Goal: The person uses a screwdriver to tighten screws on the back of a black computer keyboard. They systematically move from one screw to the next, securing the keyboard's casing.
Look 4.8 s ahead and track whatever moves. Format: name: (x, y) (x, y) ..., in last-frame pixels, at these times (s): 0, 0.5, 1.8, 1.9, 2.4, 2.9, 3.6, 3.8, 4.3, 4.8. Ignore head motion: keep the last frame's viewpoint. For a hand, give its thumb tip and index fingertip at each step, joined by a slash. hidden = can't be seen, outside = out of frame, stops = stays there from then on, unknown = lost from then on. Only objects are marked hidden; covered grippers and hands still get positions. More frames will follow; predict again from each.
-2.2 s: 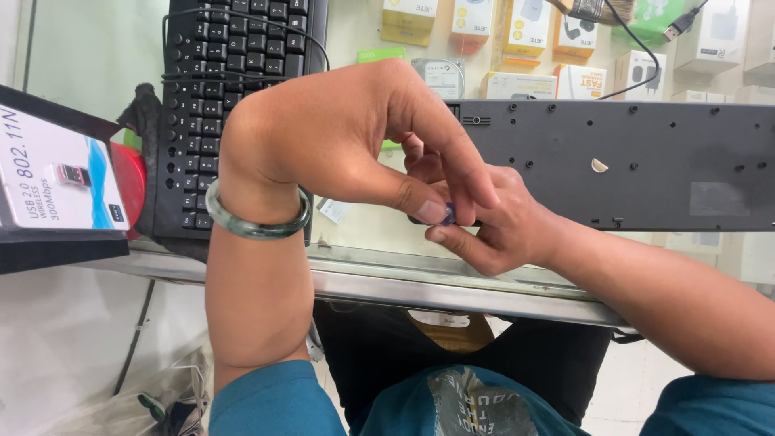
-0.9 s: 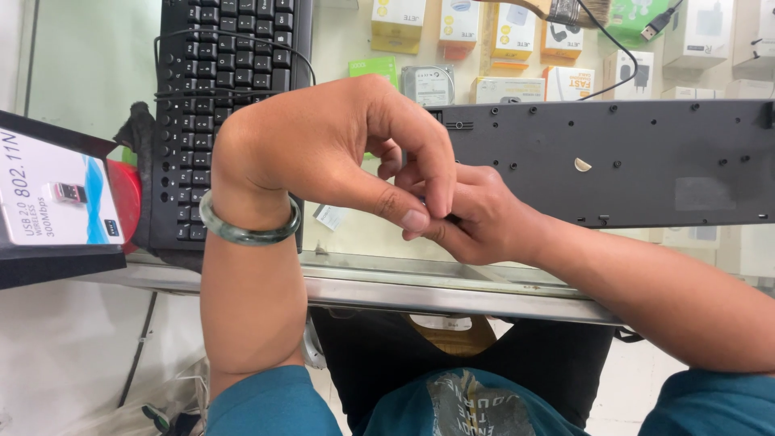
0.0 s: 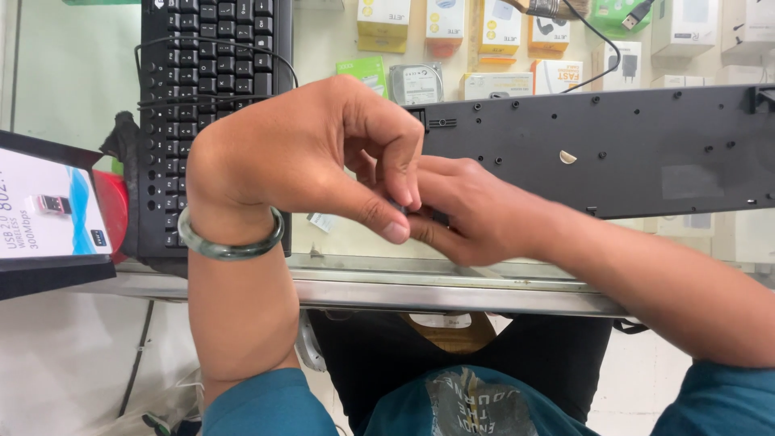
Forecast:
screwdriver with clear purple handle: (402, 206) (403, 196) (415, 200) (408, 210) (414, 216) (405, 206) (399, 185) (401, 176) (383, 186) (371, 172)
left hand: (408, 239)/(392, 209) (417, 221)/(386, 180) (415, 218)/(432, 203) (412, 234)/(417, 208) (412, 220)/(432, 217) (403, 191)/(447, 210) (406, 210)/(425, 186) (410, 203)/(422, 176) (389, 206)/(403, 162) (377, 180)/(385, 129)
right hand: (400, 228)/(403, 216) (406, 206)/(407, 213) (407, 224)/(393, 216) (399, 233)/(401, 219) (411, 214)/(387, 226) (410, 204)/(389, 223) (404, 211)/(393, 210) (397, 227)/(399, 214) (400, 211)/(395, 223) (387, 218)/(407, 226)

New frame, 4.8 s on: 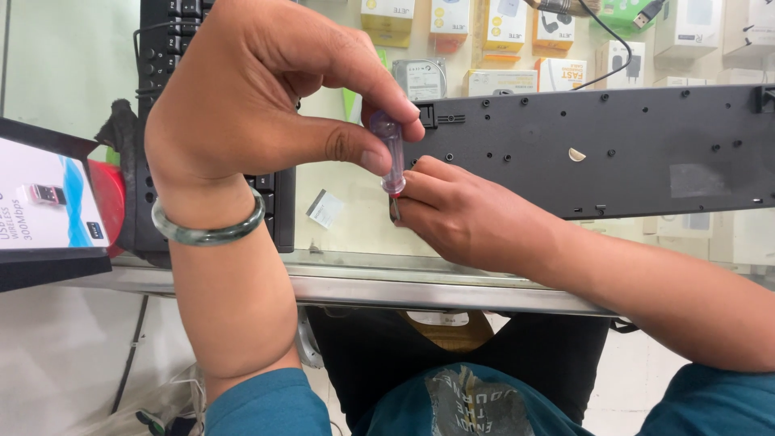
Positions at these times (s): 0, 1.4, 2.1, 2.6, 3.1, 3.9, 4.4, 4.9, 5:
screwdriver with clear purple handle: (391, 163) (397, 165) (457, 145) (442, 146) (484, 43) (503, 56) (479, 65) (462, 59) (469, 48)
left hand: (398, 172)/(407, 119) (409, 178)/(417, 133) (453, 148)/(461, 101) (411, 143)/(425, 90) (472, 25)/outside (515, 43)/(524, 2) (491, 41)/(499, 2) (482, 31)/outside (487, 26)/outside
right hand: (397, 214)/(417, 222) (401, 202)/(397, 201) (529, 108)/(531, 116) (769, 36)/(755, 45) unknown

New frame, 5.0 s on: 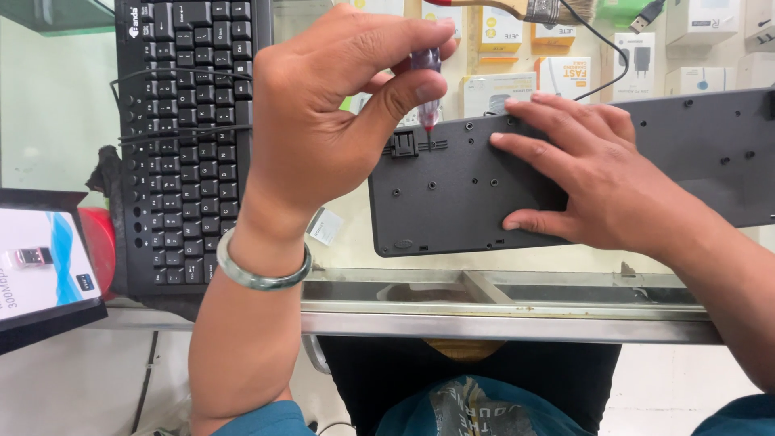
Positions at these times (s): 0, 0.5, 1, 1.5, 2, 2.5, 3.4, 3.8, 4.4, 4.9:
screwdriver with clear purple handle: (427, 97) (440, 103) (444, 104) (464, 114) (437, 108) (444, 79) (462, 111) (488, 100) (441, 103) (434, 91)
left hand: (443, 74)/(445, 38) (460, 81)/(463, 51) (463, 82)/(468, 56) (474, 124)/(474, 102) (474, 79)/(448, 98) (480, 88)/(472, 71) (513, 119)/(485, 114) (489, 113)/(510, 102) (507, 132)/(453, 100) (458, 87)/(476, 65)
right hand: (509, 227)/(496, 139) (509, 226)/(477, 167) (509, 226)/(477, 167) (494, 237)/(472, 168) (492, 236)/(466, 170) (486, 230)/(456, 169) stops

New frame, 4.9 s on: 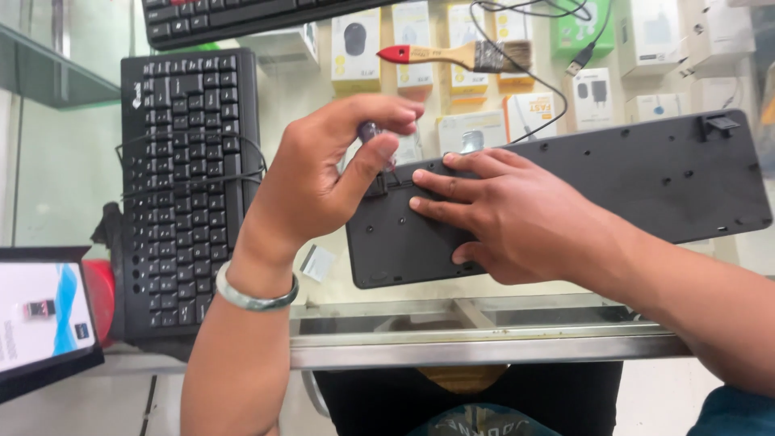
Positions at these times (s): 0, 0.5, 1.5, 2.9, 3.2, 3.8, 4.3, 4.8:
screwdriver with clear purple handle: (377, 143) (373, 146) (370, 132) (424, 181) (424, 185) (425, 207) (388, 164) (515, 206)
upside-down black keyboard: (552, 197) (552, 197) (552, 197) (552, 197) (552, 197) (543, 222) (532, 212) (544, 206)
left hand: (393, 139)/(411, 120) (416, 151)/(400, 135) (395, 135)/(360, 121) (431, 170)/(436, 172) (438, 170)/(444, 168) (435, 283)/(427, 202) (403, 215)/(390, 151) (490, 222)/(494, 201)
right hand: (456, 258)/(417, 202) (458, 257)/(416, 201) (459, 254)/(418, 201) (448, 178)/(450, 175) (458, 173)/(459, 185) (697, 48)/(707, 51) (691, 59)/(685, 67) (510, 222)/(515, 190)

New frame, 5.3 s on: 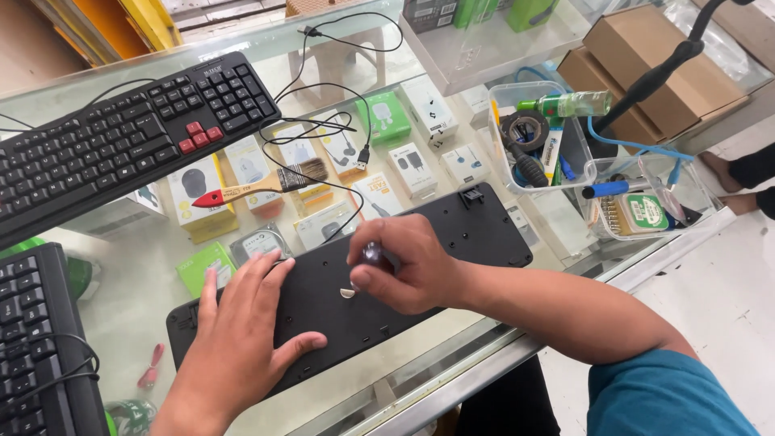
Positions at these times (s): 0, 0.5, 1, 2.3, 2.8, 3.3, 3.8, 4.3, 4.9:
screwdriver with clear purple handle: (373, 257) (362, 315) (367, 265) (385, 251) (395, 241) (393, 240) (392, 237) (393, 237) (391, 248)
left hand: (321, 339)/(288, 263) (327, 387)/(298, 268) (323, 377)/(288, 266) (387, 378)/(378, 294) (389, 374)/(379, 294) (402, 373)/(384, 289) (395, 361)/(385, 287) (396, 367)/(386, 287) (395, 368)/(385, 288)
right hand: (356, 276)/(354, 265) (344, 334)/(357, 293) (346, 289)/(363, 257) (367, 273)/(380, 248) (374, 262)/(391, 238) (373, 263)/(388, 239) (371, 260)/(385, 236) (372, 262)/(387, 237) (374, 268)/(385, 245)

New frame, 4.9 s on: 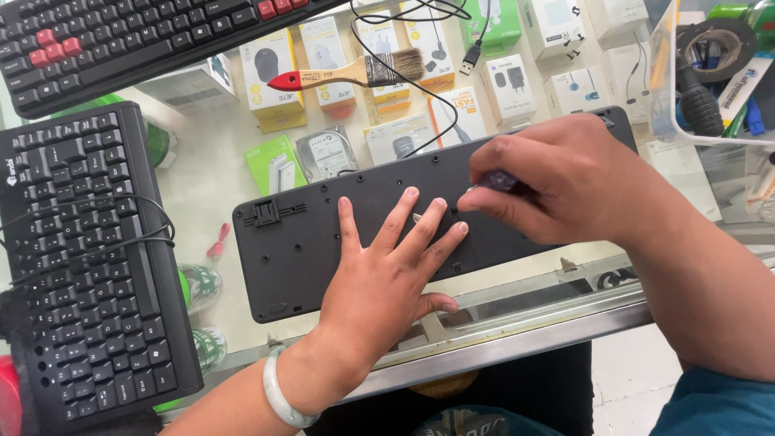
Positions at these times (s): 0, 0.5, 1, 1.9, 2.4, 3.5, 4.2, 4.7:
screwdriver with clear purple handle: (494, 183) (487, 191) (474, 190) (471, 194) (468, 189) (463, 200) (466, 183) (464, 187)
right hand: (468, 203)/(485, 178) (472, 200)/(481, 179) (452, 201)/(462, 163) (453, 173)/(488, 162) (473, 177)/(472, 173) (483, 193)/(469, 200) (461, 196)/(467, 168) (484, 167)/(462, 171)

